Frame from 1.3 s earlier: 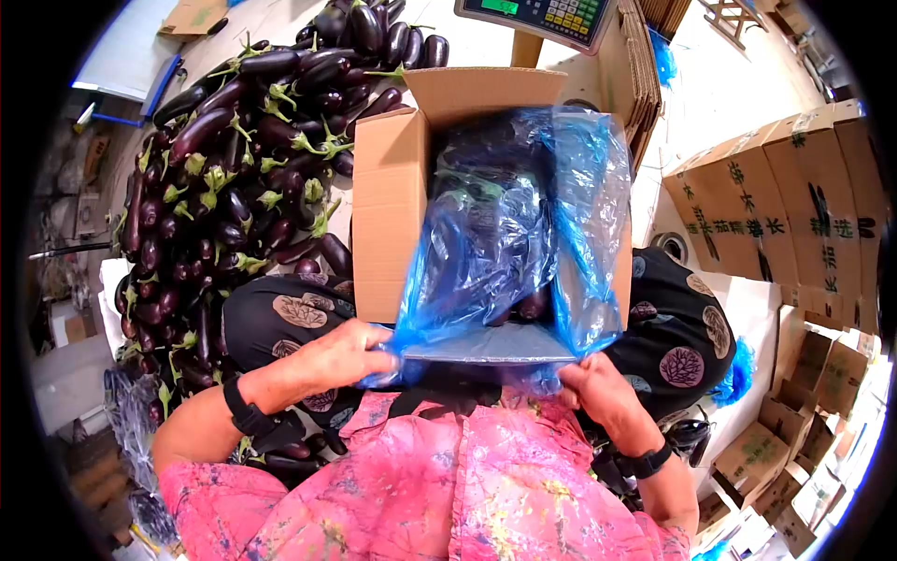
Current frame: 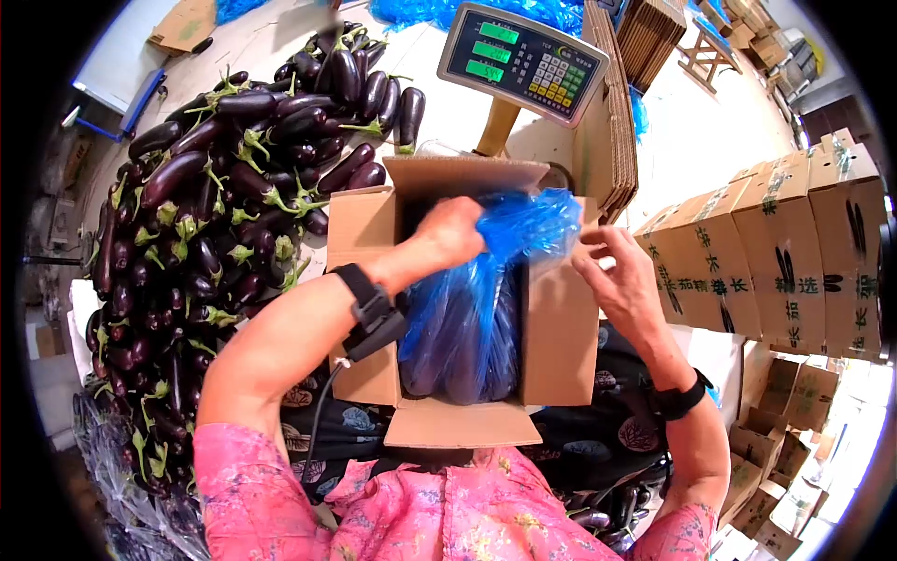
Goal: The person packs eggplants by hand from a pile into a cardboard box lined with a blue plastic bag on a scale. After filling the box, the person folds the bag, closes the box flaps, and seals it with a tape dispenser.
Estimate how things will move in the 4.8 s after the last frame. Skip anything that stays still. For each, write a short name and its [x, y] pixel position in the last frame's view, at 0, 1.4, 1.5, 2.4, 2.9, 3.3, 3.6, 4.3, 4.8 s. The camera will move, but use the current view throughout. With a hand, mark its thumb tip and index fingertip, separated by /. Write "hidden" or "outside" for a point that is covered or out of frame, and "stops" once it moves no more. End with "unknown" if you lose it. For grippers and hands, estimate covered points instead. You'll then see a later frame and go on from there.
cardboard box: [462, 297] [451, 316] [454, 312] [462, 257] [451, 255] [514, 262] [541, 266] [546, 273] [510, 284]
blue plastic liner bag: [474, 292] [455, 262] [459, 260] [455, 215] [454, 213] [505, 237] [544, 236] [563, 244] [513, 252]
left hand: [480, 243]/[478, 232] [341, 290]/[346, 288] [344, 286]/[349, 284] [362, 216]/[373, 215] [363, 218]/[367, 208] [314, 222]/[325, 208] [357, 274]/[362, 255] [390, 245]/[385, 242] [371, 228]/[381, 224]
right hand: [575, 257]/[585, 239] [548, 328]/[546, 329] [549, 324]/[546, 324] [548, 261]/[548, 263] [531, 277]/[546, 256] [589, 266]/[586, 255] [597, 264]/[598, 260] [599, 263]/[602, 250] [580, 259]/[577, 261]

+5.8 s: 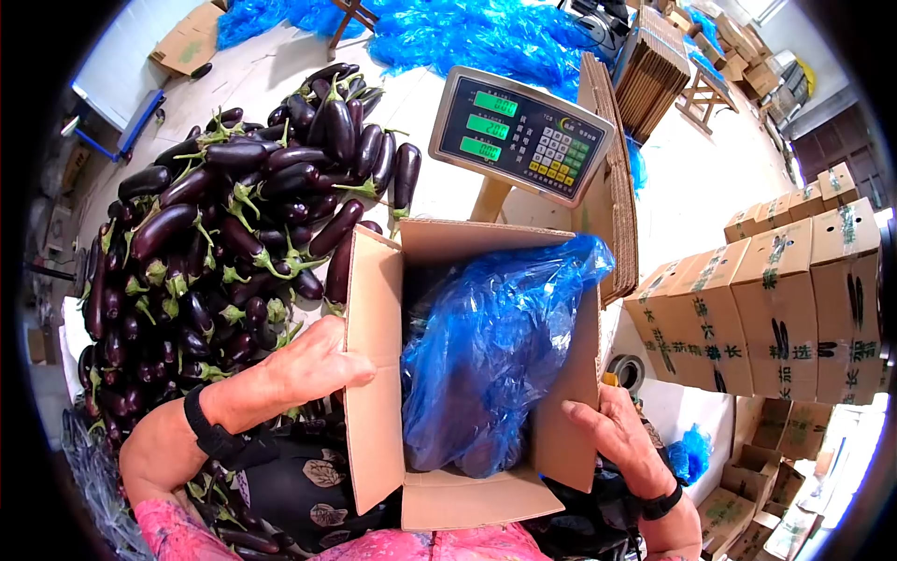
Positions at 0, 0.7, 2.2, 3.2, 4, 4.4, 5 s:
cardboard box: [474, 367] [467, 355] [448, 364] [442, 391] [447, 384] [447, 376] [449, 375]
blue plastic liner bag: [488, 353] [480, 343] [457, 377] [452, 368] [451, 371] [472, 398] [472, 398]
left hand: [373, 365]/[368, 371] [363, 351]/[359, 355] [454, 338]/[488, 320] [459, 238]/[487, 214] [429, 273]/[470, 254] [423, 332]/[453, 314] [445, 411]/[463, 339]
right hand: [573, 408]/[564, 404] [561, 405]/[552, 389] [495, 341]/[498, 306] [465, 294]/[473, 272] [465, 312]/[491, 277] [455, 478]/[459, 412] [465, 446]/[466, 409]

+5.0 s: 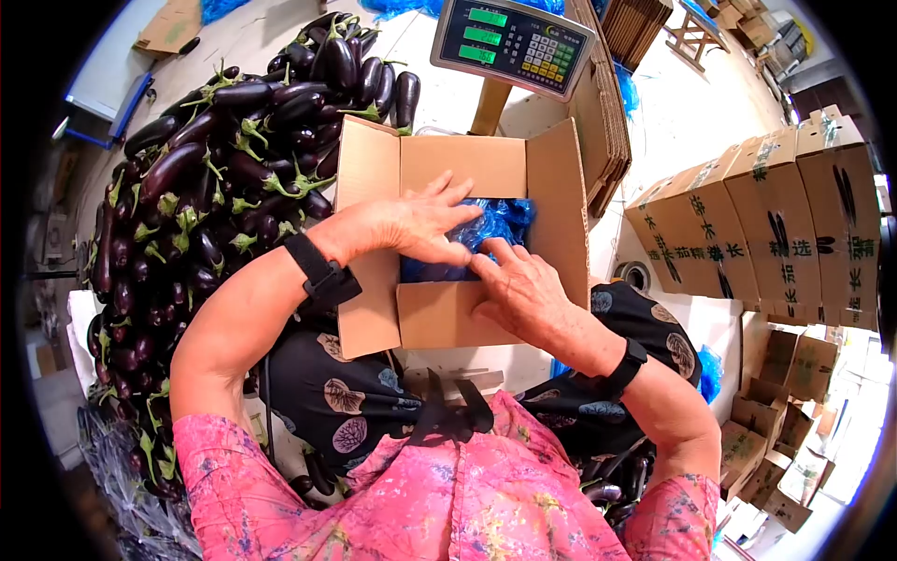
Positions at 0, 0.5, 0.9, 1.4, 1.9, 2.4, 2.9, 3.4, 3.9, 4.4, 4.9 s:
cardboard box: [462, 238] [457, 239] [440, 241] [456, 239] [454, 241] [459, 242] [462, 238] [454, 241] [453, 237] [463, 240] [463, 240]
yellow tape dispenser: hidden hidden hidden hidden hidden hidden [612, 295] [609, 302] [610, 300] [589, 206] [560, 172]
left hand: [461, 273]/[474, 208] [451, 300]/[480, 214] [405, 188]/[410, 123] [481, 206]/[470, 139] [464, 168]/[473, 132] [466, 170]/[462, 127] [470, 160]/[463, 124] [476, 156]/[477, 125] [466, 139]/[465, 121] [396, 117]/[395, 118] [453, 127]/[481, 135]
right hand: [483, 312]/[481, 269] [569, 240]/[566, 213] [471, 280]/[499, 223] [465, 265]/[490, 217] [486, 246]/[503, 209] [489, 245]/[498, 209] [602, 221]/[611, 218] [610, 322]/[619, 296] [604, 306]/[615, 295] [584, 230]/[588, 185] [528, 215]/[549, 164]

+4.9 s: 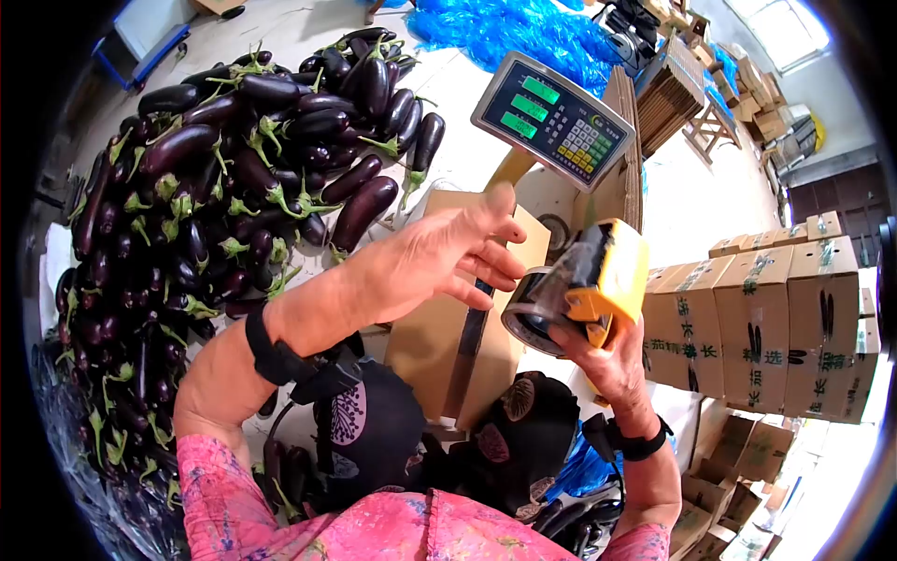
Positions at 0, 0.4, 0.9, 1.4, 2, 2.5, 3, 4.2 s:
cardboard box: [462, 316] [462, 316] [462, 316] [462, 316] [462, 316] [462, 316] [462, 316] [480, 296]
yellow tape dispenser: [586, 290] [595, 290] [576, 296] [491, 292] [471, 292] [472, 296] [474, 297] [454, 297]
left hand: [517, 245]/[526, 240] [535, 312]/[548, 210] [491, 239]/[491, 237] [352, 223]/[354, 235] [362, 255]/[362, 260] [400, 273]/[398, 272] [402, 268]/[399, 262] [492, 231]/[504, 197]
right hand: [550, 329]/[577, 279] [542, 336]/[563, 287] [518, 346]/[556, 286] [500, 332]/[516, 270] [488, 319]/[494, 273] [485, 322]/[488, 270] [486, 321]/[486, 267] [498, 317]/[498, 272]

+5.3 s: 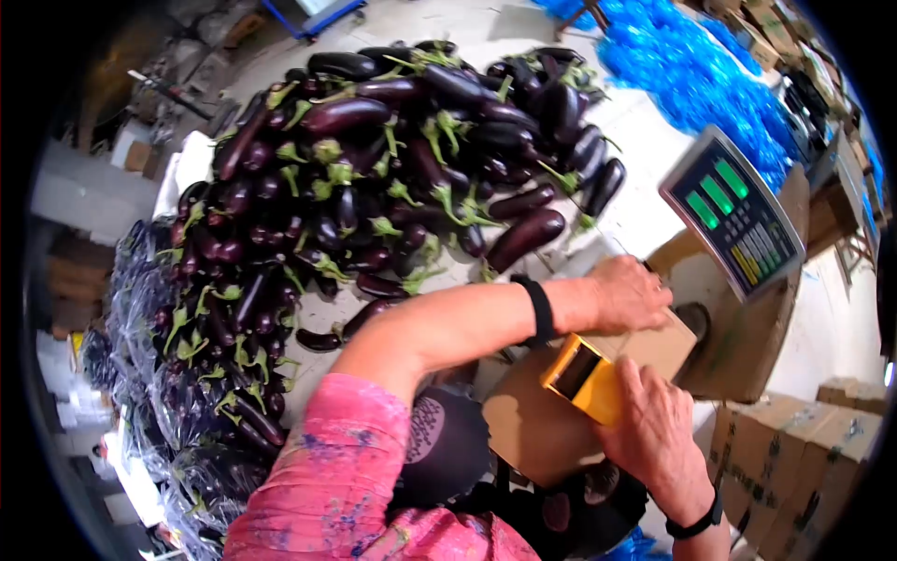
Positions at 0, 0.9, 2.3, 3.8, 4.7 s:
cardboard box: [582, 386] [593, 387] [566, 342] [591, 363] [562, 340]
yellow tape dispenser: [586, 380] [664, 444] [564, 313] [635, 397] [585, 336]
left hand: [658, 324]/[650, 301] [663, 313]/[649, 298] [553, 268]/[561, 256] [558, 281]/[567, 299] [563, 259]/[557, 261]
right hand: [604, 422]/[623, 370] [662, 463]/[686, 436] [583, 352]/[606, 321] [637, 428]/[672, 410] [599, 374]/[628, 348]

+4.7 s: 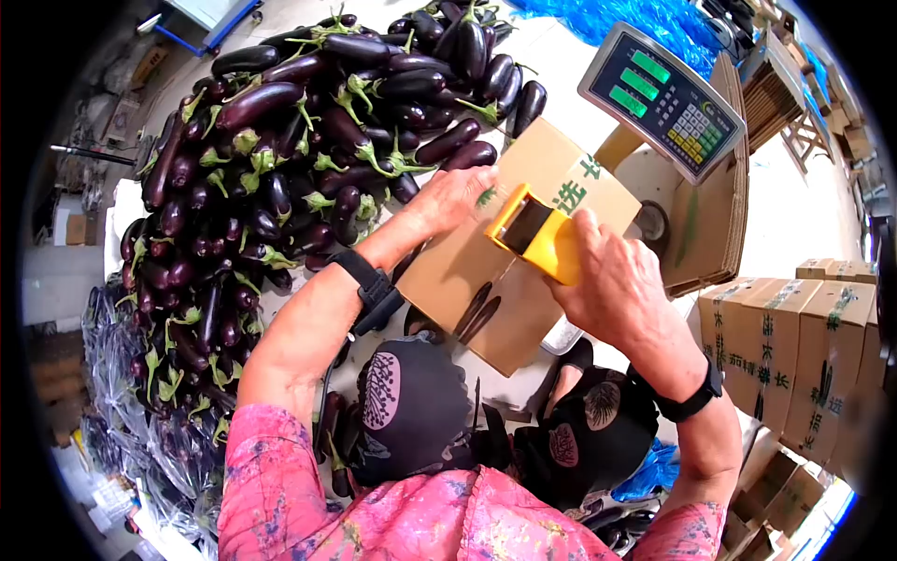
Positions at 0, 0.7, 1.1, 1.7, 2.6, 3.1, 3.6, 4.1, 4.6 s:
cardboard box: [516, 250] [520, 242] [515, 240] [503, 232] [487, 222] [582, 316] [519, 322] [559, 280] [573, 289]
yellow tape dispenser: [537, 234] [624, 346] [609, 337] [572, 280] [642, 336] [697, 254] [584, 248] [708, 324] [696, 333]
left hand: [495, 171]/[493, 179] [489, 163]/[479, 181] [483, 160]/[472, 180] [469, 150]/[466, 179] [449, 142]/[469, 160] [590, 330]/[632, 286] [458, 289]/[473, 303] [518, 166]/[518, 158] [551, 194]/[552, 181]
right hand: [563, 270]/[584, 236] [616, 364]/[637, 346] [614, 360]/[632, 343] [591, 303]/[598, 286] [631, 346]/[655, 329] [705, 243]/[691, 232] [582, 236]/[581, 228] [729, 306]/[703, 286] [694, 330]/[698, 310]

